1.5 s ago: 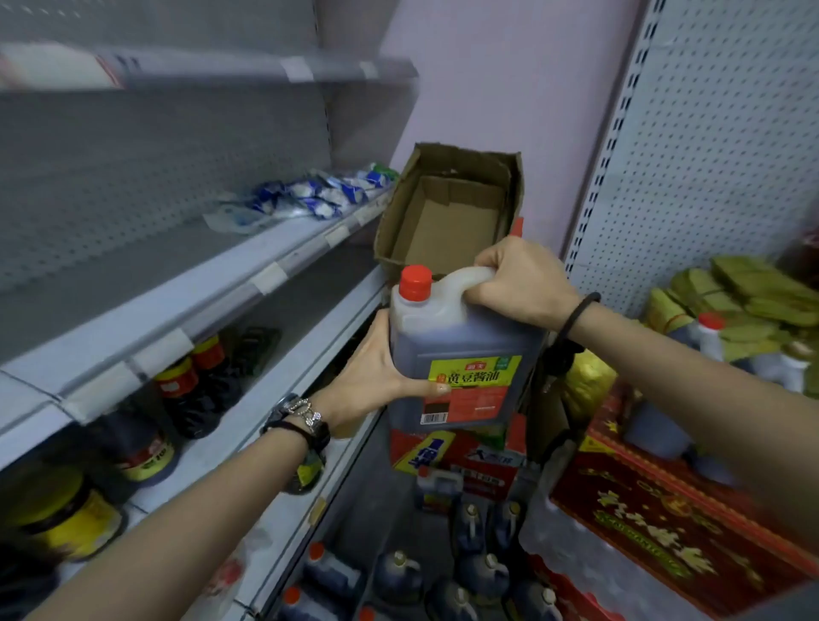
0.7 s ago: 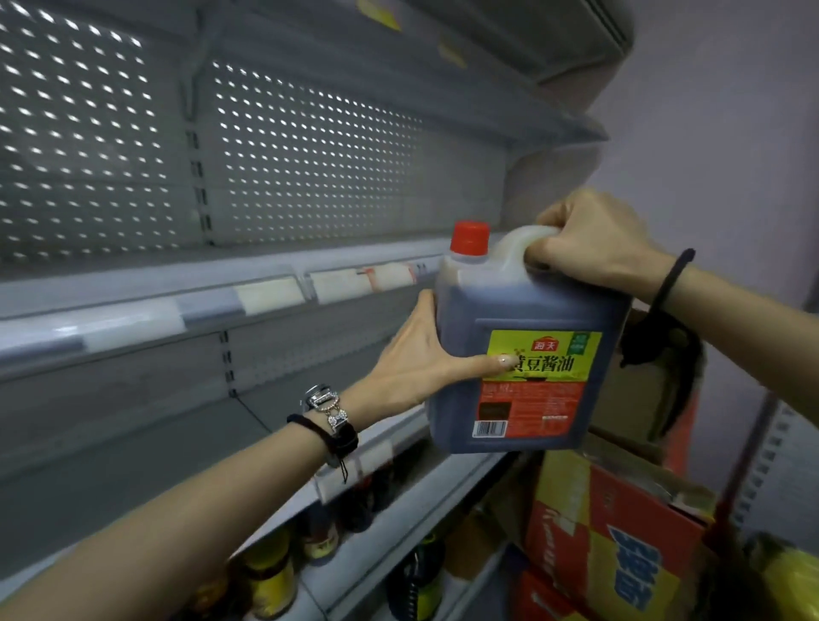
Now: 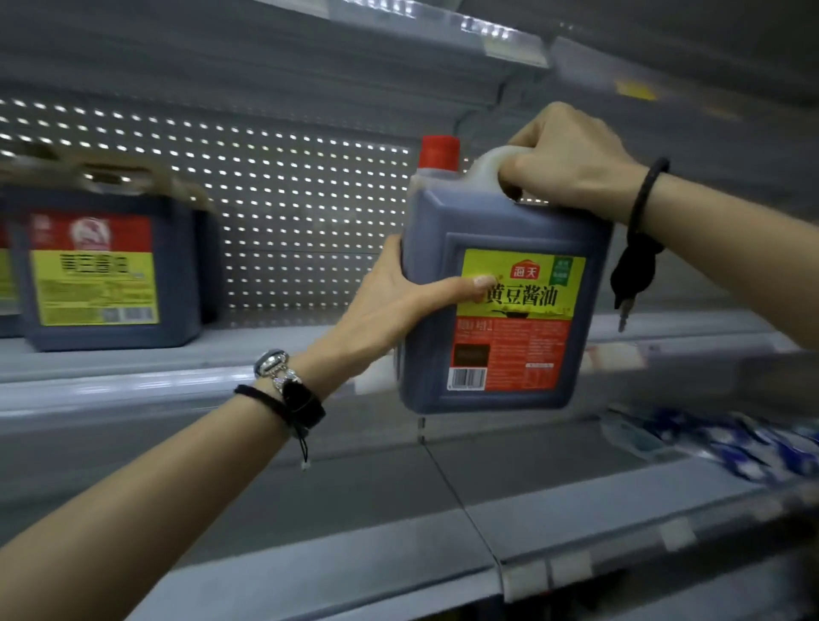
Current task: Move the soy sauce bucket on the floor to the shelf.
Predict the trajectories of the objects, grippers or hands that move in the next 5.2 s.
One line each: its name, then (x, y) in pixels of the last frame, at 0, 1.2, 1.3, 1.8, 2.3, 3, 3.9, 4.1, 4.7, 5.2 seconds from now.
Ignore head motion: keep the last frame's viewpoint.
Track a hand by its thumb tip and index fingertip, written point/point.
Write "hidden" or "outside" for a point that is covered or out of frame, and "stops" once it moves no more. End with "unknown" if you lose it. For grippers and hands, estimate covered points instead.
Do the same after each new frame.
rectangular soy sauce jug with red cap: (499, 292) (343, 269) (343, 268) (345, 265) (326, 268) (336, 275) hidden hidden hidden hidden
left hand: (490, 292)/(443, 243) (325, 260)/(293, 236) (325, 262)/(292, 237) (319, 336)/(301, 287) (296, 329)/(284, 305) (504, 342)/(498, 332) outside outside outside outside
right hand: (505, 171)/(499, 187) (327, 183)/(336, 193) (329, 184)/(336, 192) (365, 312)/(357, 292) (349, 327)/(363, 313) (467, 313)/(457, 318) outside outside outside outside

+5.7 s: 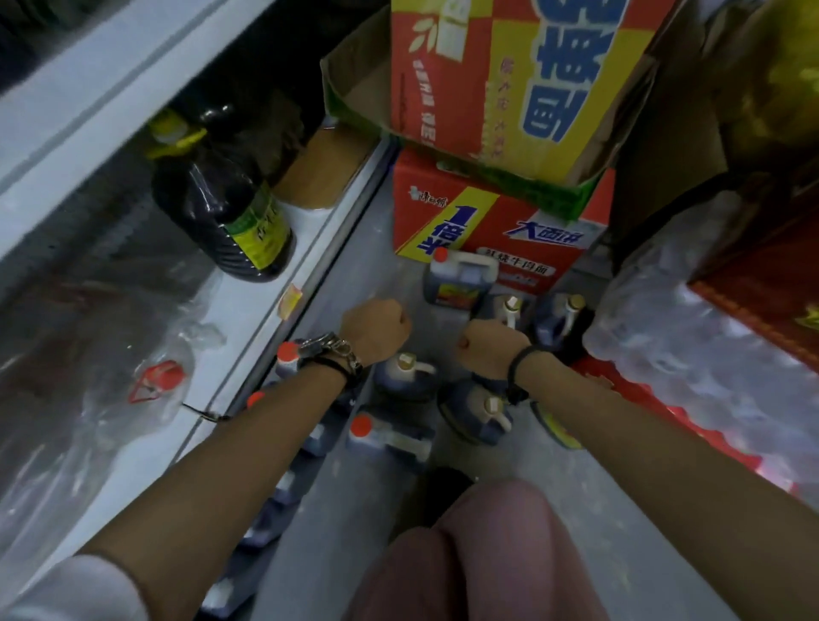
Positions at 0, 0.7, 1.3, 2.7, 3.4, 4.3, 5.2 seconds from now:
rectangular soy sauce jug with red cap: (459, 280) (459, 280) (455, 275) (442, 286) (460, 199) hidden hidden
left hand: (402, 310)/(390, 326) (425, 285)/(418, 290) (443, 284)/(438, 248) (430, 310)/(419, 259) (440, 214)/(410, 121) unknown
right hand: (459, 343)/(474, 353) (451, 301)/(457, 275) (463, 276)/(466, 257) (452, 265)/(460, 271) (487, 97)/(501, 106) unknown

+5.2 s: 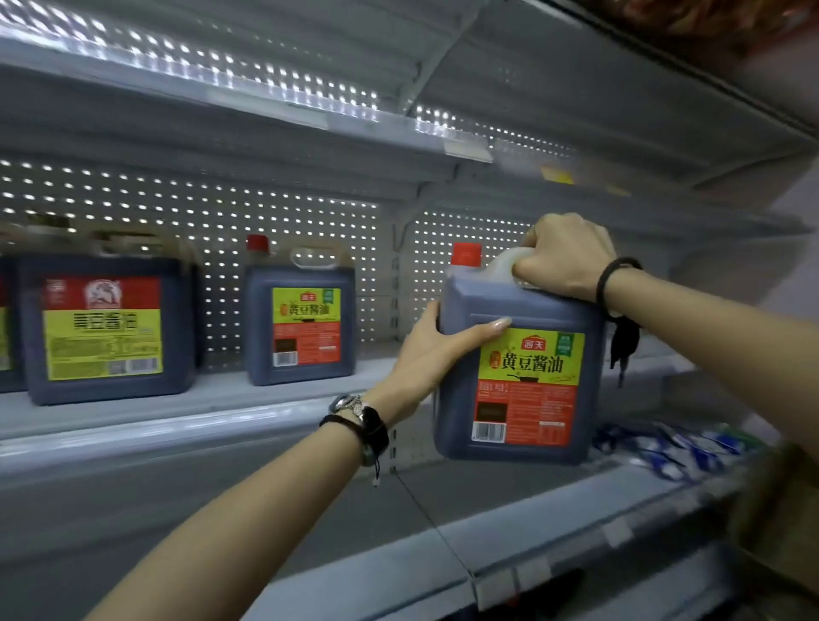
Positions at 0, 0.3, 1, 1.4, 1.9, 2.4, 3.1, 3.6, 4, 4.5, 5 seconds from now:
rectangular soy sauce jug with red cap: (518, 362) (467, 325) (415, 307) (400, 310) (398, 311) (405, 308) (405, 314) (405, 314) hidden hidden hidden
left hand: (505, 328)/(478, 304) (455, 300)/(426, 280) (431, 280)/(387, 286) (413, 291)/(372, 279) (407, 285)/(360, 294) (422, 332)/(371, 311) (448, 383)/(438, 385) (574, 559)/(551, 553) outside outside outside
right hand: (523, 264)/(526, 265) (466, 240)/(463, 245) (415, 245)/(413, 251) (398, 253)/(402, 261) (391, 256)/(387, 259) (413, 268)/(412, 257) (482, 348)/(493, 360) (624, 577)/(654, 598) outside outside outside

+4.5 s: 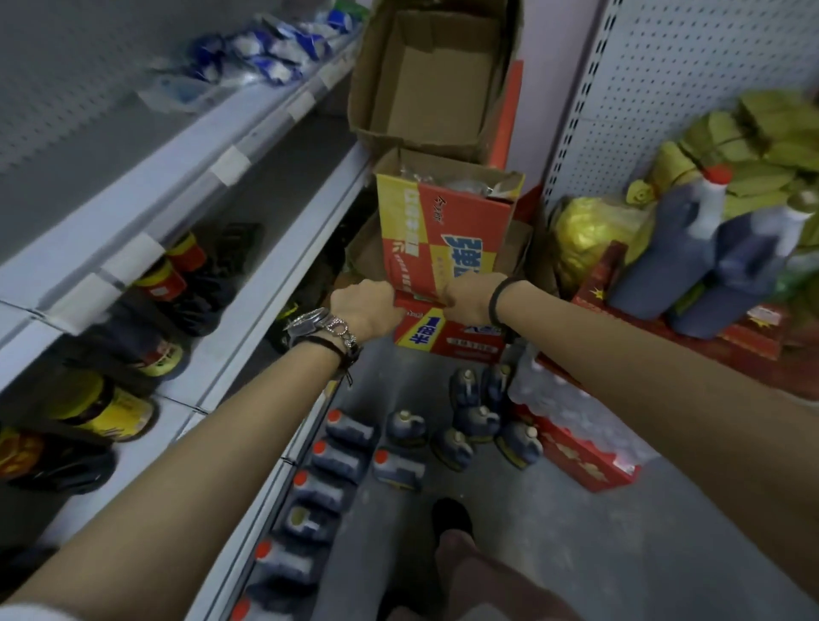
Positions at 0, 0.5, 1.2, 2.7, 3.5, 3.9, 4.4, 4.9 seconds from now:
rounded soy sauce jug with gold cap: (406, 428) (406, 428) (406, 428) (406, 425) (403, 403) (398, 390) (392, 326) (321, 178)
left hand: (404, 301)/(385, 306) (420, 332)/(411, 338) (406, 411)/(399, 416) (399, 438)/(394, 410) (402, 419)/(388, 391) (397, 403)/(382, 376) (391, 347)/(368, 308) (326, 220)/(280, 152)
right hand: (440, 306)/(460, 316) (462, 335)/(468, 337) (444, 419)/(448, 418) (413, 422)/(416, 426) (413, 391)/(412, 394) (407, 370)/(407, 371) (405, 293)/(406, 295) (340, 77)/(335, 57)

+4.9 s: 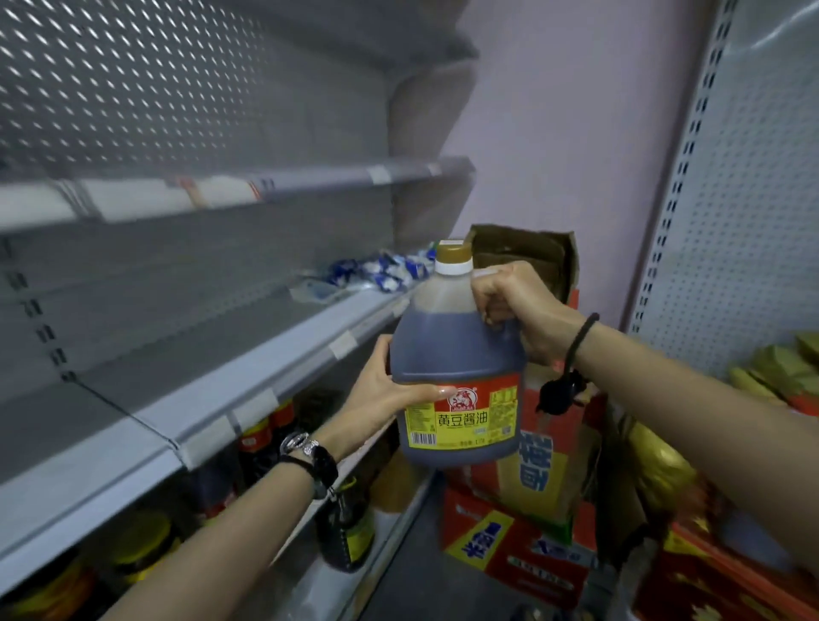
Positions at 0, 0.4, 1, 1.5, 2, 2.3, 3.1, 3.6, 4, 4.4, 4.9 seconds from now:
rounded soy sauce jug with gold cap: (457, 369) (335, 221) hidden hidden hidden hidden hidden hidden hidden hidden hidden
left hand: (453, 400)/(421, 347) (328, 253)/(286, 204) unknown
right hand: (481, 309)/(485, 300) (368, 110)/(370, 86) unknown

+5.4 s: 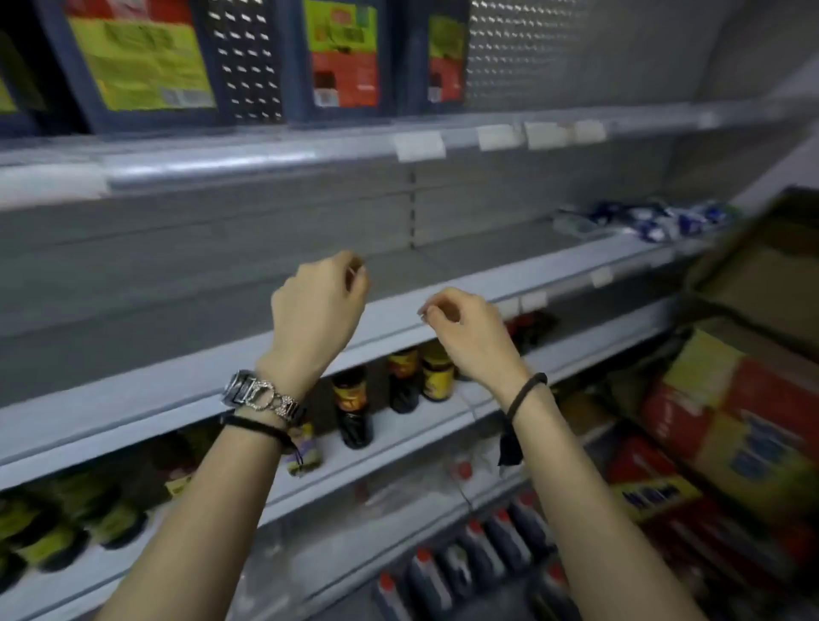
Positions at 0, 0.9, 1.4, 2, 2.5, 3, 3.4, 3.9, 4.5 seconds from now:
rounded soy sauce jug with gold cap: hidden (679, 582) (679, 582) (679, 582) (679, 582) (679, 582) (675, 580) (662, 572) (608, 523)
left hand: (363, 262)/(361, 265) (776, 412)/(761, 418) (726, 421)/(716, 428) (701, 467)/(691, 469) (655, 535)/(648, 538) (642, 555)/(635, 556) (632, 557)/(627, 559) (616, 539)/(611, 541) (590, 544)/(579, 493)
right hand: (428, 303)/(420, 313) outside/(802, 470) (749, 460)/(743, 473) (749, 527)/(747, 538) (675, 577)/(670, 586) (664, 579)/(680, 579) (668, 573)/(679, 580) (656, 568)/(662, 573) (614, 508)/(614, 513)

